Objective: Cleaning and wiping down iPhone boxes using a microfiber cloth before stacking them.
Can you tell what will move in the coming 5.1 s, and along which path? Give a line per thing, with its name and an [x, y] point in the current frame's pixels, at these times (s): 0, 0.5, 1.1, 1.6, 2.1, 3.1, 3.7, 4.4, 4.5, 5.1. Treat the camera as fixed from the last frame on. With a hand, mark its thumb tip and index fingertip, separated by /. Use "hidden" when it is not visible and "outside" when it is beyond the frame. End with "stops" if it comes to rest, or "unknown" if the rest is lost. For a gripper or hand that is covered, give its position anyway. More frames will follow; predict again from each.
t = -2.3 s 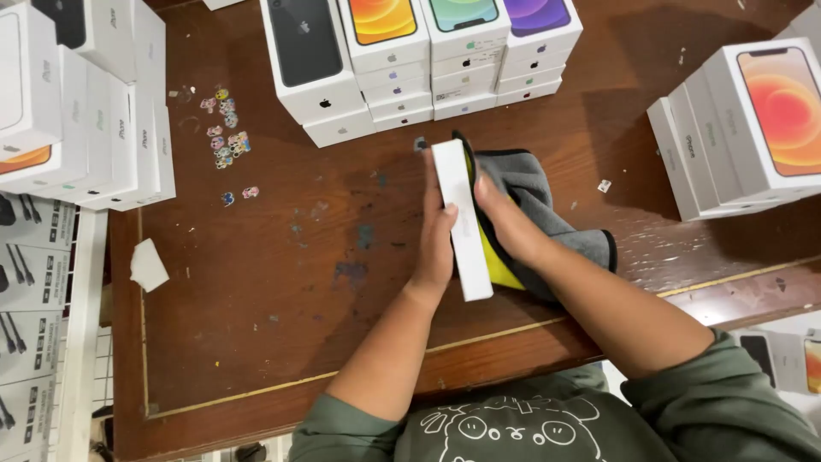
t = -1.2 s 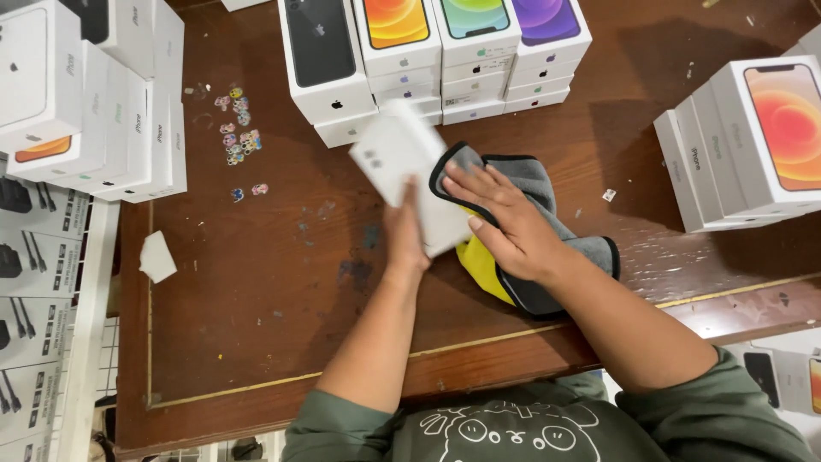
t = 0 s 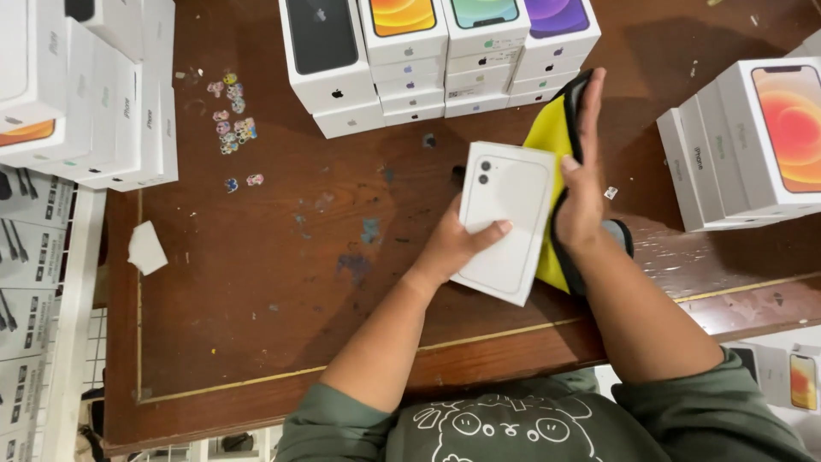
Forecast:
iPhone box with white phone picture: [505, 221] [499, 219] [455, 188] [416, 171] [498, 222] [418, 163] [483, 194] [473, 212] [447, 196] [374, 174]
gray and yellow microfiber cloth: [562, 193] [551, 199] [547, 218] [541, 221] [556, 198] [545, 224] [572, 223] [567, 209] [552, 211] [534, 223]
left hand: [507, 224]/[504, 195] [515, 221]/[496, 193] [472, 182]/[455, 176] [430, 164]/[419, 166] [513, 213]/[485, 186] [410, 178]/[368, 142] [465, 192]/[449, 151] [439, 188]/[478, 180] [411, 184]/[445, 165] [342, 175]/[371, 144]
right hand: [567, 156]/[597, 78] [553, 160]/[565, 93] [481, 197]/[486, 135] [469, 215]/[464, 160] [568, 154]/[563, 137] [474, 192]/[477, 148] [557, 148]/[533, 120] [507, 155]/[520, 109] [474, 186]/[483, 140] [489, 230]/[488, 174]

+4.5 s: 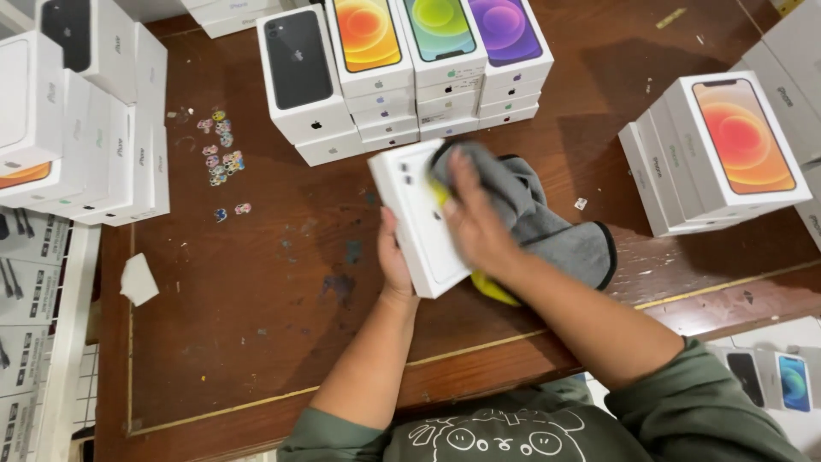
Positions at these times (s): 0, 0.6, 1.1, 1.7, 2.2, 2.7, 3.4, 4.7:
iPhone box with white phone picture: [423, 216] [355, 199] [422, 198] [478, 206] [522, 107] outside [503, 10] [512, 12]
gray and yellow microfiber cloth: [523, 225] [503, 237] [511, 229] stops
left hand: [387, 206]/[420, 186] [323, 201]/[350, 171] [372, 186]/[363, 164] [490, 270]/[443, 219] [514, 214]/[487, 157] [568, 155]/[538, 81] [554, 137]/[523, 69] [557, 160]/[554, 97]
right hand: [448, 205]/[452, 161] [461, 246]/[457, 193] [451, 204]/[449, 177] [504, 216]/[487, 175] [556, 138]/[564, 95] outside [532, 19]/[535, 6] [554, 59]/[592, 14]

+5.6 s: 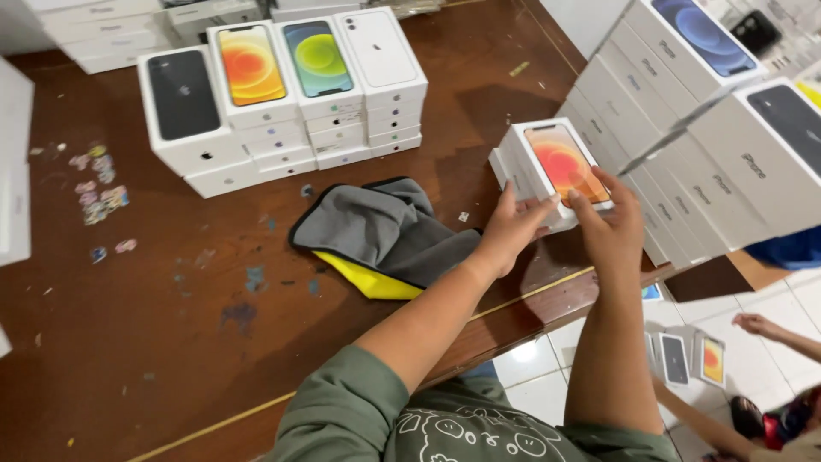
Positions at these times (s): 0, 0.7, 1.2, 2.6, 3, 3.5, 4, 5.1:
iPhone box with red-orange screen picture: [562, 168] [261, 255] [291, 238] [292, 243] [293, 239] [301, 229] [300, 231] [280, 225]
gray and yellow microfiber cloth: [378, 236] [378, 235] [396, 244] [415, 237] [415, 233] [424, 235] [398, 220] [389, 209]
left hand: [566, 194]/[511, 182] [261, 263]/[244, 253] [256, 231]/[288, 227] [255, 235]/[290, 227] [255, 231]/[292, 226] [261, 218]/[299, 211] [245, 214]/[301, 212] [238, 201]/[290, 198]
right hand: [567, 197]/[593, 169] [354, 232]/[346, 199] [398, 213]/[398, 199] [349, 197]/[358, 191] [356, 200]/[343, 195] [356, 202]/[356, 185] [360, 168]/[353, 154] [324, 272]/[318, 272]

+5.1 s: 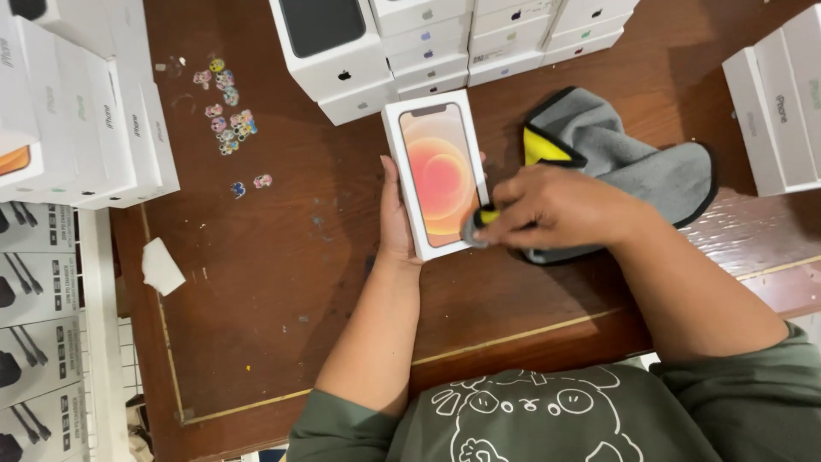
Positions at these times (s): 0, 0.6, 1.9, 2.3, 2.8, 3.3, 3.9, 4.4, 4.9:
iPhone box with red-orange screen picture: [437, 175] [427, 171] [471, 201] [436, 178] [469, 192] [479, 208] [484, 216] [462, 189] [457, 187]
gray and yellow microfiber cloth: [603, 167] [589, 168] [607, 158] [571, 176] [603, 175] [617, 165] [605, 166] [590, 178] [594, 180]
left hand: [394, 145]/[453, 139] [378, 147]/[440, 141] [437, 162]/[490, 175] [386, 149]/[444, 150] [424, 155]/[491, 168] [457, 166]/[509, 185] [464, 177]/[511, 195] [410, 156]/[481, 165] [406, 157]/[477, 165]
right hand: [496, 242]/[488, 242] [478, 251]/[465, 252] [491, 175]/[485, 165] [450, 267]/[438, 255] [457, 247]/[451, 238] [492, 166]/[487, 147] [501, 169]/[494, 149] [455, 221]/[441, 200] [450, 246]/[440, 237]

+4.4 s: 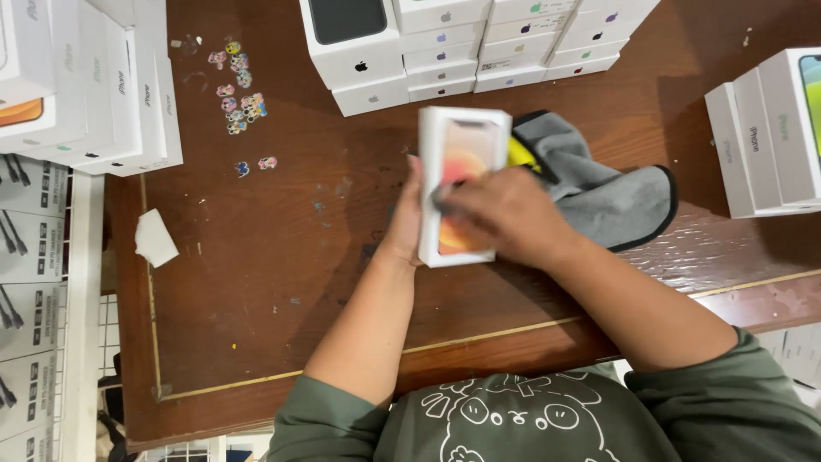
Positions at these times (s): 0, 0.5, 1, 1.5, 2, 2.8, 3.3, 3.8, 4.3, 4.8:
iPhone box with red-orange screen picture: [463, 187] [458, 185] [478, 210] [479, 211] [477, 199] [480, 208] [446, 181] [425, 170] [452, 180] [474, 201]
gray and yellow microfiber cloth: [584, 184] [588, 185] [607, 178] [595, 182] [594, 183] [603, 179] [589, 179] [606, 178] [618, 173] [609, 172]
left hand: [416, 151]/[482, 166] [412, 152]/[478, 167] [461, 171]/[505, 193] [462, 171]/[507, 197] [439, 156]/[496, 184] [454, 170]/[503, 192] [399, 140]/[458, 148] [375, 143]/[438, 141] [408, 151]/[465, 155] [443, 161]/[490, 177]
right hand: [454, 217]/[443, 196] [449, 240]/[440, 230] [486, 184]/[481, 168] [502, 161]/[497, 145] [464, 207]/[461, 202] [501, 162]/[497, 142] [453, 224]/[448, 217] [475, 232]/[472, 227] [480, 204]/[480, 190] [511, 146]/[512, 131]

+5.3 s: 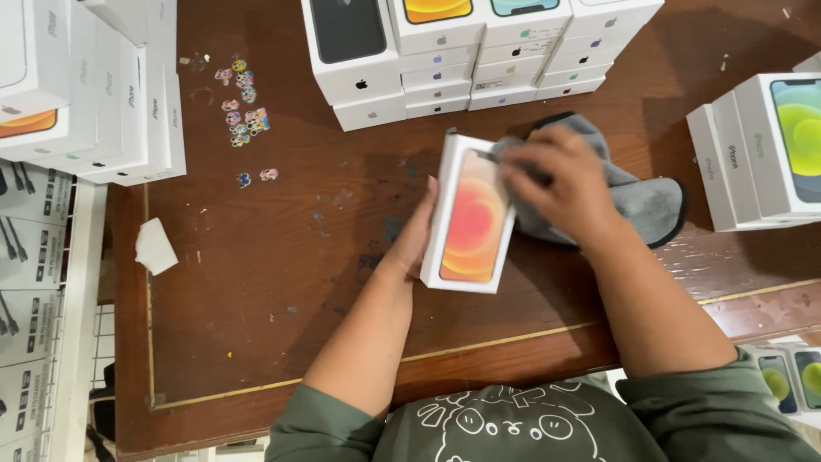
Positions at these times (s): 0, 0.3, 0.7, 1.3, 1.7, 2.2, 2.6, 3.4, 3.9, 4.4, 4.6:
iPhone box with red-orange screen picture: [470, 214] [474, 213] [487, 233] [479, 224] [435, 188] [418, 181] [466, 211] [449, 193] [469, 213] [465, 212] [458, 200]
gray and yellow microfiber cloth: [598, 186] [597, 189] [604, 192] [597, 186] [574, 195] [594, 189] [602, 185] stops
left hand: [444, 167]/[489, 191] [449, 176]/[493, 197] [470, 198]/[502, 213] [466, 183]/[504, 206] [392, 158]/[447, 164] [376, 153]/[436, 151] [433, 170]/[478, 188] [410, 165]/[458, 171] [444, 174]/[484, 190] [438, 170]/[479, 186] [420, 167]/[467, 176]
right hand: [505, 172]/[506, 155] [469, 209]/[462, 191] [502, 174]/[499, 159] [503, 171]/[501, 155] [449, 261]/[445, 250] [464, 247]/[462, 240] [510, 164]/[507, 149] [485, 209]/[484, 194] [511, 167]/[506, 154] [509, 166]/[506, 151] [483, 204]/[479, 190]

